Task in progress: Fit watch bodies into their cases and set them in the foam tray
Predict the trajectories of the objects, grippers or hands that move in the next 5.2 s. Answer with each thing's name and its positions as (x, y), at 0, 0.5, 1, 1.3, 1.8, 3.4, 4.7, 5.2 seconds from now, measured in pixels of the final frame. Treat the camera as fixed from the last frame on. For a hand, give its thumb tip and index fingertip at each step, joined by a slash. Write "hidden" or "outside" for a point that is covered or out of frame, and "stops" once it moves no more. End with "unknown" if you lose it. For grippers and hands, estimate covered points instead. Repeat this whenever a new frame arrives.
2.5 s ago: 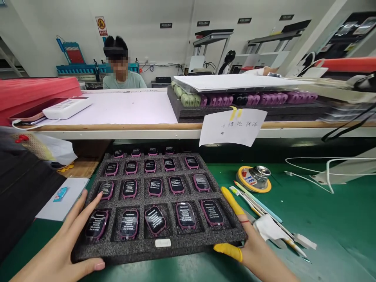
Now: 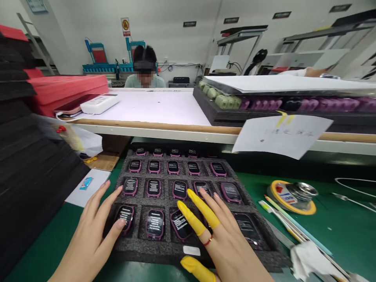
orange pry stick: hidden hidden hidden hidden hidden hidden (256, 200) (260, 188)
left hand: (118, 215)/(121, 188) (125, 216)/(129, 188) (127, 217)/(128, 186) (124, 217)/(122, 186) (110, 234)/(117, 214) unknown
right hand: (185, 250)/(181, 209) (147, 226)/(154, 191) (160, 234)/(160, 196) (149, 225)/(153, 191) (168, 242)/(158, 211) unknown

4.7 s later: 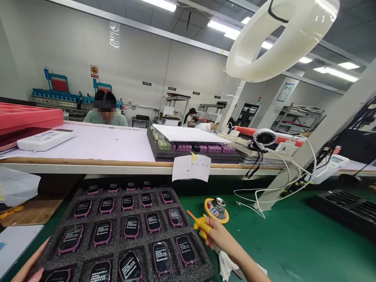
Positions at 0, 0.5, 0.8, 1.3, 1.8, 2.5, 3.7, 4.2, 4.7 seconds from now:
orange pry stick: (198, 222) (196, 210) (195, 201) (192, 184) (180, 182) (180, 184) (178, 184) (165, 181) (160, 184)
purple smartwatch: (167, 197) (167, 197) (167, 197) (175, 195) (169, 192) (165, 196) (164, 198) hidden hidden

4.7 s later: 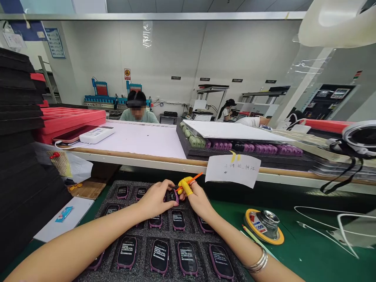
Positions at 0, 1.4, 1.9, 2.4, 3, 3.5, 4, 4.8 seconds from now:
orange pry stick: (189, 182) (176, 183) (173, 183) (166, 186) (152, 180) (152, 180) (142, 180) (137, 179)
purple smartwatch: (141, 193) hidden hidden (136, 196) (134, 194) (133, 193) (138, 193) (138, 193)
left hand: (175, 204)/(175, 188) (157, 204)/(159, 190) (158, 203)/(156, 188) (142, 201)/(142, 195) (137, 201)/(136, 187) (138, 197)/(133, 188) (124, 196)/(124, 191) (122, 198)/(119, 185)
right hand: (178, 183)/(177, 186) (161, 183)/(160, 188) (157, 185)/(157, 188) (151, 185)/(152, 191) (139, 181)/(139, 185) (138, 183)/(138, 185) (127, 183)/(128, 184) (125, 182)/(125, 183)

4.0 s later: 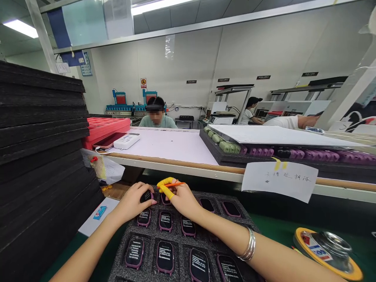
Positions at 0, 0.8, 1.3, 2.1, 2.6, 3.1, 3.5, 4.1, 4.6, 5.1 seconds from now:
orange pry stick: (172, 185) (165, 183) (164, 186) (161, 199) (160, 201) (161, 201) (186, 189) (184, 203) (185, 202) (218, 200)
left hand: (154, 200)/(154, 194) (152, 201)/(148, 188) (156, 217)/(155, 216) (143, 225)/(146, 218) (143, 225)/(140, 203) (145, 225)/(145, 208) (175, 239)/(178, 227) (166, 228)/(167, 212) (169, 227)/(167, 211) (194, 237)/(196, 226)
right hand: (158, 187)/(158, 188) (154, 185)/(153, 187) (153, 187)/(153, 188) (146, 203)/(151, 205) (146, 205)/(150, 206) (149, 207)/(152, 208) (172, 195)/(173, 194) (168, 206)/(174, 208) (172, 207)/(177, 208) (202, 203)/(204, 202)

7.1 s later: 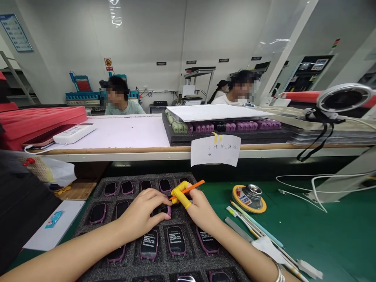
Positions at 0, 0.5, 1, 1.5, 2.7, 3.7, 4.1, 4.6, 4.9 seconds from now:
orange pry stick: (187, 190) (186, 191) (223, 185) (213, 184) (211, 185) (242, 220) (236, 220) (233, 220) (241, 216)
purple smartwatch: (207, 239) (207, 239) (207, 239) (207, 239) (210, 241) (200, 241) (200, 239) (202, 240) (206, 239)
purple smartwatch: (176, 240) (176, 240) (176, 240) (176, 240) hidden hidden hidden hidden (172, 247)
left hand: (168, 216)/(171, 206) (168, 216)/(167, 198) (200, 222)/(201, 205) (197, 216)/(199, 208) (214, 236)/(213, 223) (209, 259)/(208, 237) (204, 254)/(203, 226) (202, 262)/(185, 236) (177, 262)/(180, 242)
right hand: (172, 192)/(172, 196) (169, 193)/(172, 201) (212, 177)/(203, 182) (207, 178)/(199, 186) (196, 181)/(194, 192) (227, 213)/(216, 221) (220, 214)/(210, 226) (218, 217)/(214, 239) (218, 213)/(216, 230)

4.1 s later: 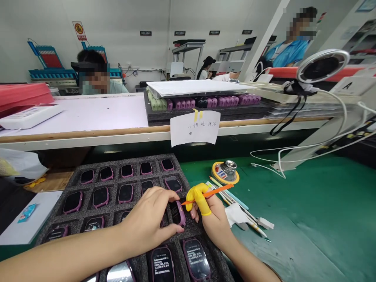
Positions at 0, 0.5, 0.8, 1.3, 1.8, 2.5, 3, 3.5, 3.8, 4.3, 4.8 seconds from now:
orange pry stick: (208, 194) (206, 194) (212, 190) (172, 200) (171, 200) (137, 203) (134, 205) (102, 205) (100, 208) (102, 211) (67, 214)
purple smartwatch: hidden hidden hidden hidden hidden (118, 232) (111, 234) (112, 240) (112, 240) hidden hidden
purple smartwatch: (93, 225) (93, 225) (93, 225) (93, 225) (93, 225) hidden hidden hidden (77, 243) (60, 249) (61, 255)
purple smartwatch: (56, 234) (56, 234) (56, 234) (56, 234) (56, 234) (56, 234) (56, 234) (56, 234) (56, 234) (56, 234) (43, 252)
left hand: (179, 227)/(179, 203) (177, 235)/(162, 214) (153, 238)/(157, 221) (151, 239)/(150, 205) (147, 244)/(136, 228) (119, 247)/(119, 223) (107, 240)/(103, 238) unknown
right hand: (194, 191)/(186, 202) (192, 193)/(189, 213) (191, 190)/(190, 206) (155, 207)/(159, 214) (152, 210)/(160, 218) (117, 213)/(127, 214) (114, 214)/(127, 216) (71, 219)/(92, 215) (69, 222)/(91, 221) (73, 225)/(93, 226) (26, 235)/(58, 227)

